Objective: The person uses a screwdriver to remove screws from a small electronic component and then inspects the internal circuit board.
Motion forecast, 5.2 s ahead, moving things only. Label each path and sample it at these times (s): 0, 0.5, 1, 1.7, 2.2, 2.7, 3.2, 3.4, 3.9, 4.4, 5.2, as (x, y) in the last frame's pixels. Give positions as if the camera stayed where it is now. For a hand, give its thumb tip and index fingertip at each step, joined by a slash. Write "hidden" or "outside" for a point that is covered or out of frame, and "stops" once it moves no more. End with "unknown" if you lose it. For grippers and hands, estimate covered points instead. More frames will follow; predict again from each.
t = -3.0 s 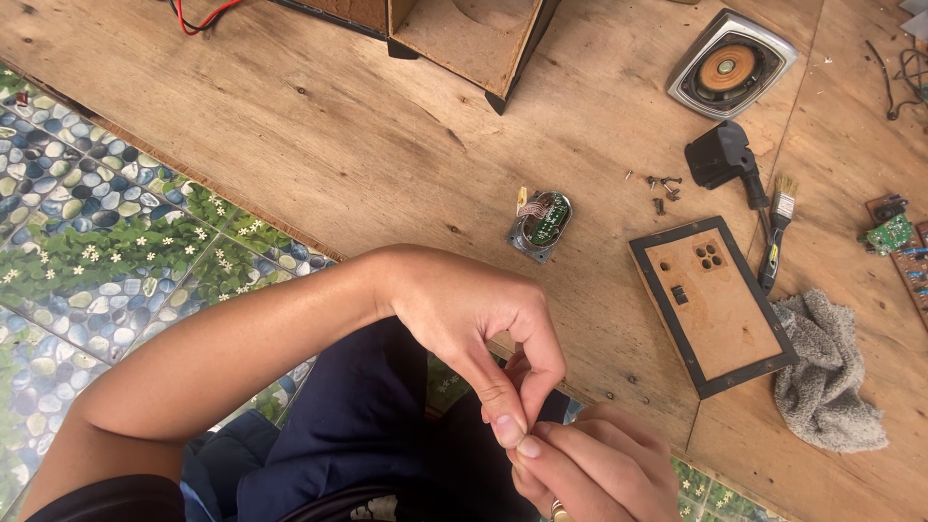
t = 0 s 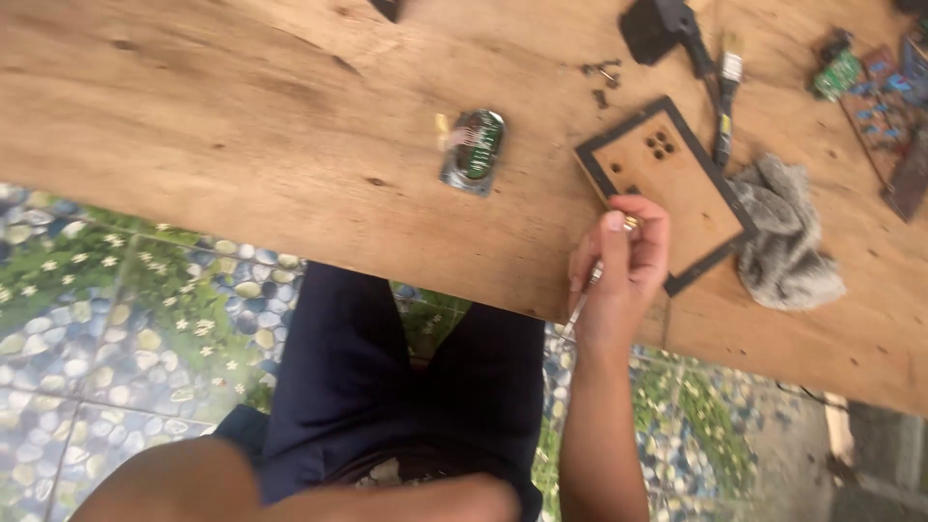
slim clear-handled screwdriver: (594, 278) (571, 299) (587, 293) (564, 283) (555, 167) (543, 176) stops
chrome oval housing with black faceplate: (473, 155) (473, 155) (473, 155) (473, 155) (471, 162) (498, 105) (508, 105) (472, 144) (463, 146) stops
small green circuit board with ribbon cable: (484, 145) (484, 145) (484, 145) (484, 145) (488, 151) (501, 100) (495, 52) (475, 77) (486, 75) (533, 58) (564, 78)
right hand: (613, 218)/(619, 205) (624, 219)/(603, 216) (618, 229)/(600, 203) (554, 185)/(541, 162) (535, 128)/(547, 90) (517, 131)/(541, 53) (526, 124)/(540, 67) (497, 145)/(493, 110) (500, 123)/(514, 82) (554, 83)/(552, 47) (570, 81)/(566, 69)

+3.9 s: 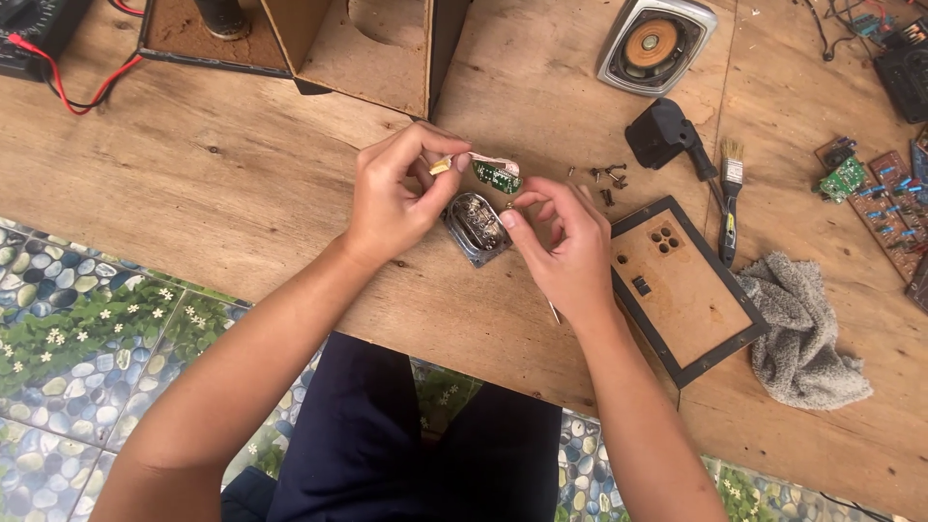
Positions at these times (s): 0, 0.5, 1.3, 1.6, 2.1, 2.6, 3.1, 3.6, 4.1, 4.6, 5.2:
chrome oval housing with black faceplate: (477, 228) (477, 228) (477, 228) (477, 228) (477, 228) (477, 228) (477, 228) (477, 228) (477, 228) (503, 204) (532, 174)
small green circuit board with ribbon cable: (496, 177) (536, 164) (567, 178) (574, 189) (580, 168) (582, 139) (575, 111) (575, 132) stops
left hand: (460, 159)/(465, 152) (493, 163)/(502, 159) (494, 261)/(498, 180) (528, 172)/(513, 144) (516, 157)/(536, 136) (543, 170)/(543, 159) (544, 153)/(572, 124) (514, 213)/(508, 159) (500, 239)/(502, 172) (491, 240)/(503, 182) (526, 207)/(535, 144)
right hand: (510, 214)/(522, 181) (556, 183)/(552, 157) (573, 180)/(569, 170) (551, 195)/(579, 152) (601, 186)/(594, 159) (619, 162)/(639, 123) (629, 165)/(653, 132) (575, 178)/(574, 149) (585, 169)/(572, 155) (563, 192)/(559, 163) (557, 199)/(583, 148)

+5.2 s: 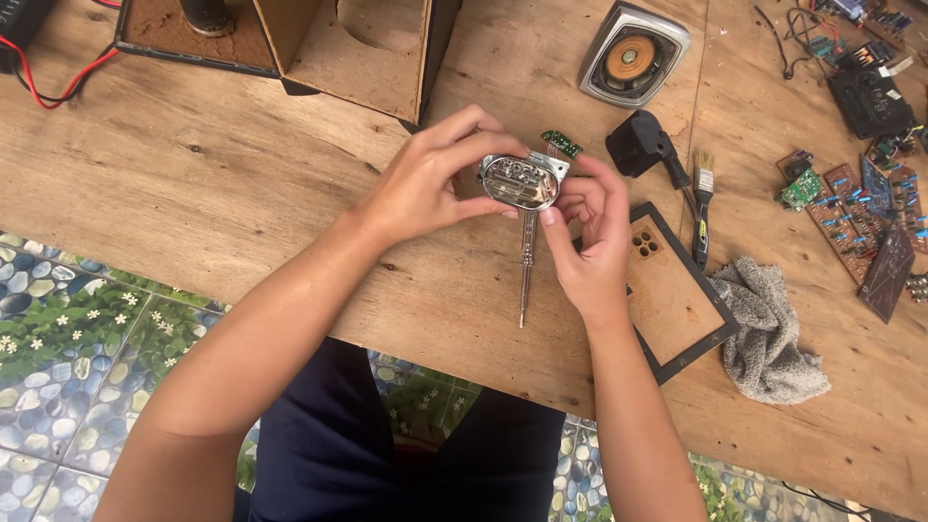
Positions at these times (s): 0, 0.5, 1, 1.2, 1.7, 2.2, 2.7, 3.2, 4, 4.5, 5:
chrome oval housing with black faceplate: (522, 181) (535, 180) (535, 188) (536, 188) (550, 186) (540, 186) (539, 186) (537, 187) (537, 193) stops
left hand: (517, 213)/(526, 152) (524, 186)/(541, 131) (516, 196)/(539, 165) (516, 198)/(541, 163) (526, 204)/(533, 181) (521, 197)/(515, 189) (520, 197)/(521, 186) (521, 193)/(522, 183) (527, 198)/(529, 183) (525, 194)/(525, 179) (526, 197)/(522, 188)
right hand: (546, 205)/(571, 157) (546, 201)/(553, 178) (544, 202)/(559, 189) (545, 202)/(559, 189) (550, 208)/(558, 191) (544, 197)/(549, 214) (542, 198)/(547, 217) (542, 198)/(549, 198) (542, 200)/(546, 204) (549, 198)/(550, 194) (549, 207)/(555, 202)

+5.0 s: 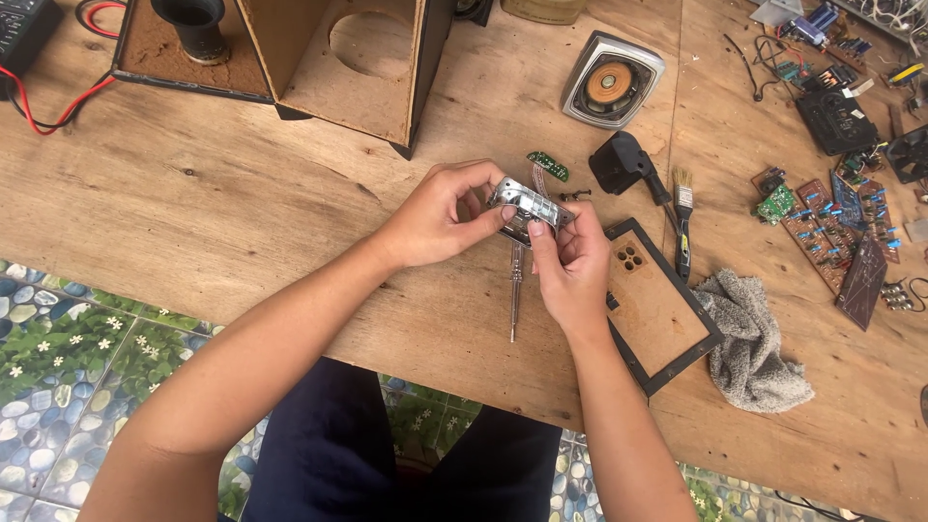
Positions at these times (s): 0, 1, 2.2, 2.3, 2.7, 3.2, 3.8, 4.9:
chrome oval housing with black faceplate: (531, 209) (521, 206) (538, 196) (539, 194) (525, 199) (527, 201) (525, 204) (484, 226)
left hand: (514, 214)/(510, 206) (506, 216)/(514, 198) (515, 212)/(517, 157) (520, 223)/(517, 151) (520, 219)/(528, 153) (518, 224)/(529, 153) (509, 237)/(530, 159) (483, 256)/(514, 169)
right hand: (536, 223)/(542, 218) (536, 221)/(533, 209) (554, 218)/(567, 190) (556, 220)/(568, 192) (523, 237)/(573, 176) (519, 242)/(564, 181) (523, 236)/(559, 184) (595, 204)/(570, 230)

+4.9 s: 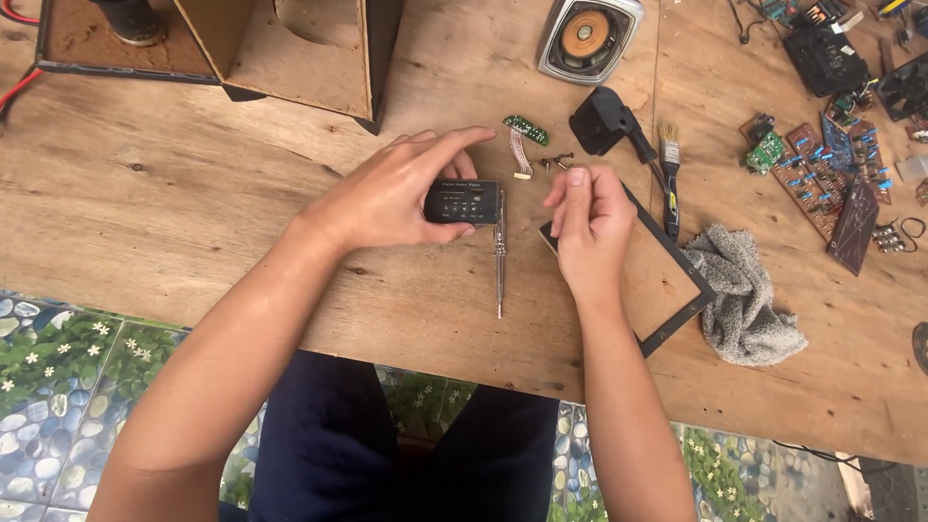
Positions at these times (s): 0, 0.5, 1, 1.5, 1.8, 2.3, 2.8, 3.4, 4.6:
left hand: (463, 233)/(488, 138) (463, 262)/(486, 129) (468, 265)/(483, 124) (464, 177)/(478, 118) (463, 156)/(472, 131) (435, 156)/(442, 153) (441, 172)/(444, 177) (459, 259)/(461, 186) (468, 157)/(480, 196)
right hand: (577, 169)/(553, 198) (545, 180)/(541, 170) (476, 248)/(494, 158) (471, 250)/(489, 161) (470, 249)/(486, 163) (467, 249)/(486, 165) (468, 248)/(485, 167) (477, 234)/(497, 157) (511, 191)/(514, 168)

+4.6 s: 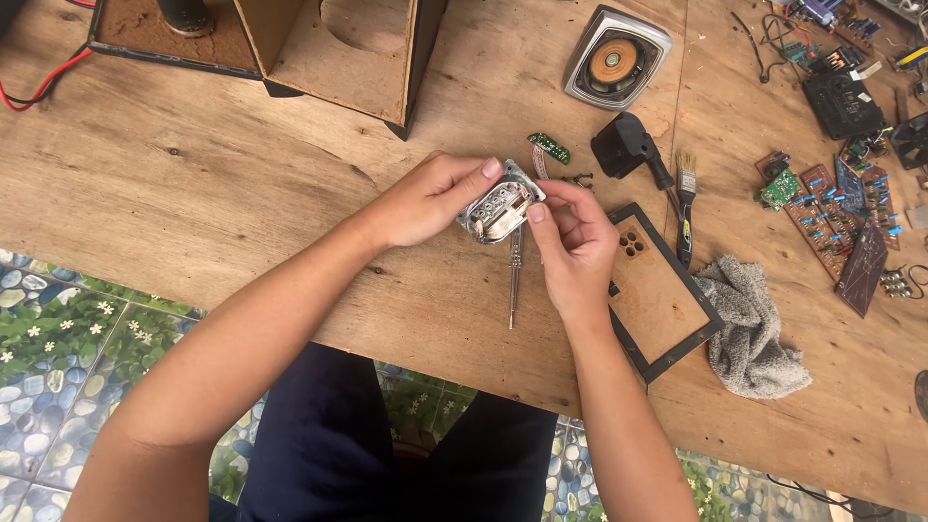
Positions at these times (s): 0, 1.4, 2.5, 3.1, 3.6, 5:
chrome oval housing with black faceplate: (500, 203) (521, 191) (538, 177) (556, 165) (536, 154) (548, 198)
left hand: (495, 169)/(502, 208) (512, 220)/(519, 182) (536, 218)/(526, 181) (537, 190)/(545, 175) (514, 167)/(525, 154) (522, 188)/(547, 178)
right hand: (532, 205)/(537, 183) (559, 199)/(564, 171) (542, 196)/(541, 192) (554, 191)/(554, 181) (579, 191)/(603, 171) (551, 204)/(555, 192)

